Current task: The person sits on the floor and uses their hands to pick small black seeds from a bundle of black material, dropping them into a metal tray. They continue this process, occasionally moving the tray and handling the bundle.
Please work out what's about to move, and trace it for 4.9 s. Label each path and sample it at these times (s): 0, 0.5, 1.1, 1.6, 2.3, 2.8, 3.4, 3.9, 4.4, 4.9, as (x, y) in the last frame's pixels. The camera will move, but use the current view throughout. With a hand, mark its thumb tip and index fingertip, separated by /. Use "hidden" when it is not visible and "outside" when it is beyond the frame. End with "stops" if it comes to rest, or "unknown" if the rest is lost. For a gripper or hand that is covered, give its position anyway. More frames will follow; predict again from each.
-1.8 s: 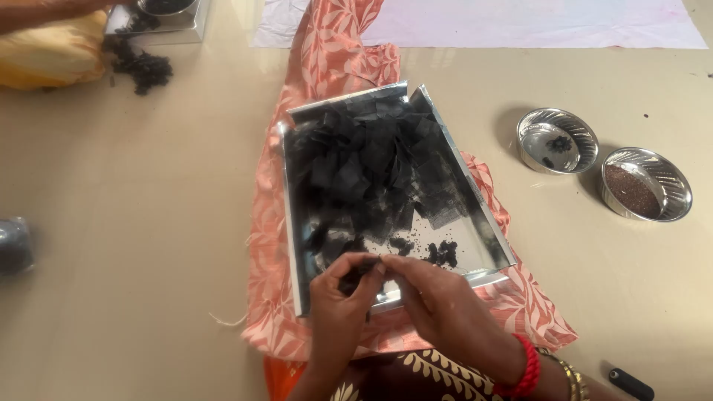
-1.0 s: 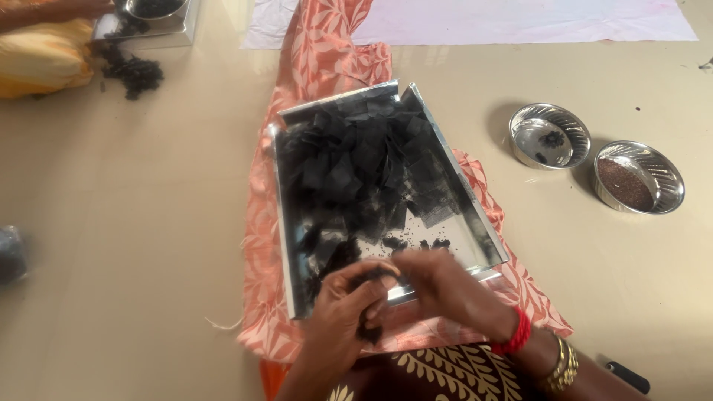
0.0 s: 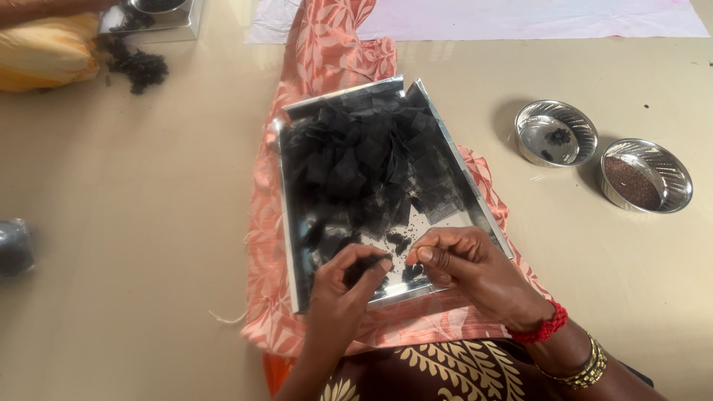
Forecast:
bundle of black fabric pieces: (360, 274) (359, 267) (365, 277) (366, 287) (383, 282) (376, 289) (371, 287) (370, 288) (360, 290) (358, 289)
left hand: (389, 266)/(389, 266) (377, 263)/(380, 266) (385, 269)/(390, 276) (372, 255)/(379, 259) (408, 284)/(416, 281) (407, 287)/(405, 286) (394, 280)/(391, 280) (394, 281)/(392, 278) (377, 278)/(382, 278) (385, 295)/(385, 297)
right hand: (422, 251)/(409, 264) (408, 287)/(400, 291) (420, 275)/(413, 293) (411, 272)/(382, 243) (454, 279)/(427, 235) (416, 263)/(398, 253) (415, 272)/(414, 209) (405, 289)/(384, 239) (448, 288)/(438, 257) (530, 237)/(509, 232)

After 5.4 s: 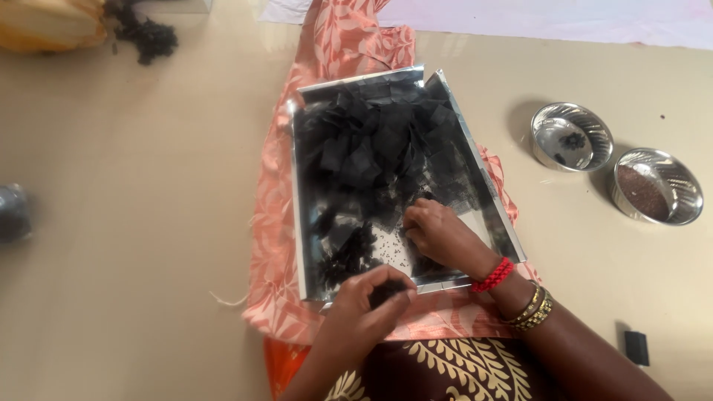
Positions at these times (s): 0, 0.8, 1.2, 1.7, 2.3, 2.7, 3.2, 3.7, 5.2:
bundle of black fabric pieces: (384, 293) (375, 262) (367, 259) (363, 258) (364, 250) (377, 268) (369, 259) (386, 282) (384, 272)
left hand: (411, 299)/(408, 305) (403, 261)/(407, 259) (395, 253)/(400, 254) (387, 257)/(386, 260) (386, 247)/(389, 245) (394, 255)/(391, 256) (391, 252)/(395, 256) (399, 266)/(412, 261) (412, 273)/(416, 272)
right hand: (412, 232)/(414, 228) (417, 258)/(415, 235) (405, 258)/(405, 215) (410, 265)/(396, 259) (417, 276)/(407, 283) (425, 239)/(406, 227) (431, 261)/(417, 263) (423, 246)/(410, 236) (538, 241)/(513, 236)

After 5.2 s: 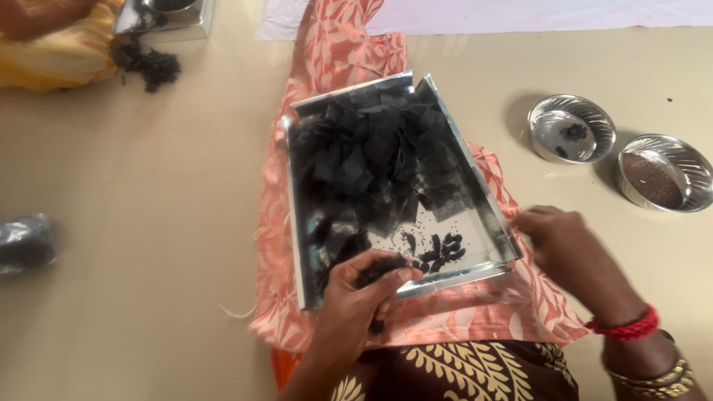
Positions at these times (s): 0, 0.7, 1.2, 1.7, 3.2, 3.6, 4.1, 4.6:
bundle of black fabric pieces: (379, 273) (376, 275) (368, 281) (373, 269) (371, 246) (366, 249) (359, 253) (370, 256)
left hand: (405, 272)/(410, 271) (402, 268)/(401, 268) (379, 257)/(382, 257) (399, 274)/(399, 277) (396, 235)/(399, 235) (390, 237)/(398, 234) (379, 235)/(377, 240) (391, 240)/(399, 241)
right hand: (539, 234)/(512, 231) (410, 266)/(385, 229) (428, 287)/(405, 250) (584, 246)/(566, 247) (408, 238)/(396, 229) (403, 234)/(396, 203) (420, 215)/(407, 197) (411, 238)/(406, 232)

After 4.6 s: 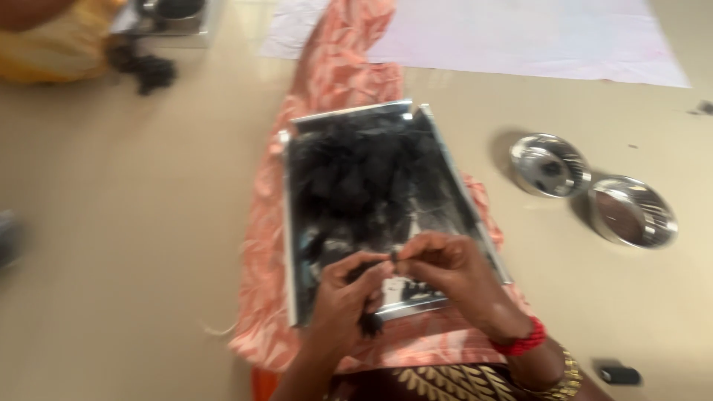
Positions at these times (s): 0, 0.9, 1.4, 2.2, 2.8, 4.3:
bundle of black fabric pieces: (362, 281) (351, 284) (351, 275) (372, 291) (360, 281) (381, 298)
left hand: (384, 266)/(391, 267) (373, 273)/(368, 274) (377, 269)/(379, 268) (397, 293)/(399, 298) (382, 275)/(386, 277) (388, 279)/(397, 275)
right hand: (404, 264)/(399, 258) (395, 286)/(384, 279) (401, 299)/(391, 307) (441, 248)/(426, 248) (435, 298)/(419, 300) (408, 324)/(394, 279)

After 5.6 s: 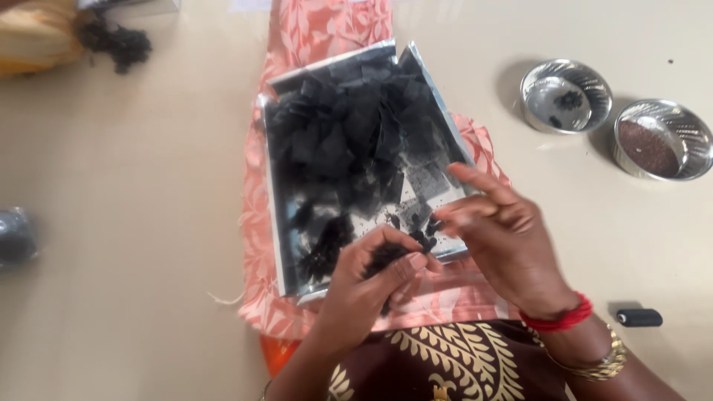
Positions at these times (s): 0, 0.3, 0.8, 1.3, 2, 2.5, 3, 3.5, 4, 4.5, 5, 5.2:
bundle of black fabric pieces: (385, 260) (376, 259) (364, 262) (349, 251) (402, 293) (376, 264) (344, 249) (339, 248) (340, 244) (348, 246) (352, 244) (359, 257)
left hand: (416, 260)/(417, 256) (398, 244)/(402, 248) (371, 242)/(376, 237) (380, 254)/(379, 251) (423, 299)/(420, 295) (398, 266)/(403, 266) (362, 230)/(369, 224) (358, 231)/(353, 237) (364, 236)/(364, 241) (371, 235)/(372, 241) (373, 238)/(379, 243) (377, 238)/(384, 228)
right hand: (456, 217)/(449, 168) (415, 261)/(394, 218) (541, 212)/(521, 209) (577, 226)/(558, 227) (432, 224)/(411, 203) (392, 213)/(382, 207) (379, 225)/(373, 222) (384, 258)/(369, 226) (406, 223)/(398, 244) (406, 210)/(394, 215) (397, 260)/(378, 261) (407, 224)/(388, 218)

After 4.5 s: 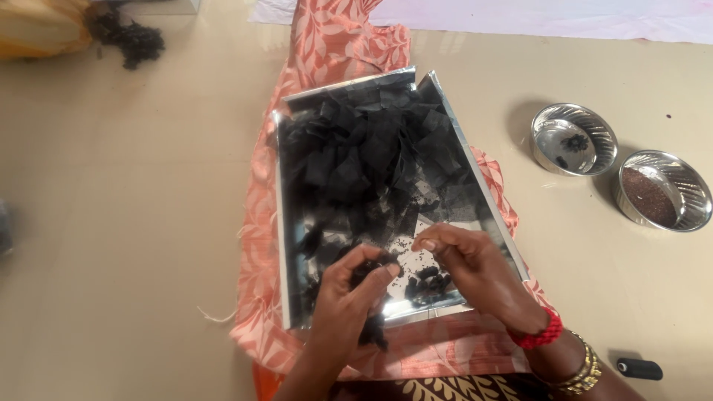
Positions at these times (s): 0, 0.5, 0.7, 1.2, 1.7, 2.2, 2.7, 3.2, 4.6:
bundle of black fabric pieces: (370, 281) (375, 280) (382, 294) (380, 288) (379, 291) (366, 292) (358, 278) (355, 279) (398, 306)
left hand: (394, 271)/(394, 277) (398, 275)/(403, 281) (402, 276)/(409, 266) (404, 281)/(403, 276) (401, 280)/(399, 275) (374, 263)/(377, 267) (381, 268)/(386, 267) (384, 272)/(378, 276) (419, 326)/(417, 324)
right hand: (428, 246)/(414, 251) (413, 296)/(393, 296) (430, 262)/(411, 254) (410, 260)/(396, 233) (424, 244)/(425, 190) (417, 280)/(399, 243) (565, 236)/(549, 243) (437, 327)/(418, 317) (557, 244)/(536, 231)

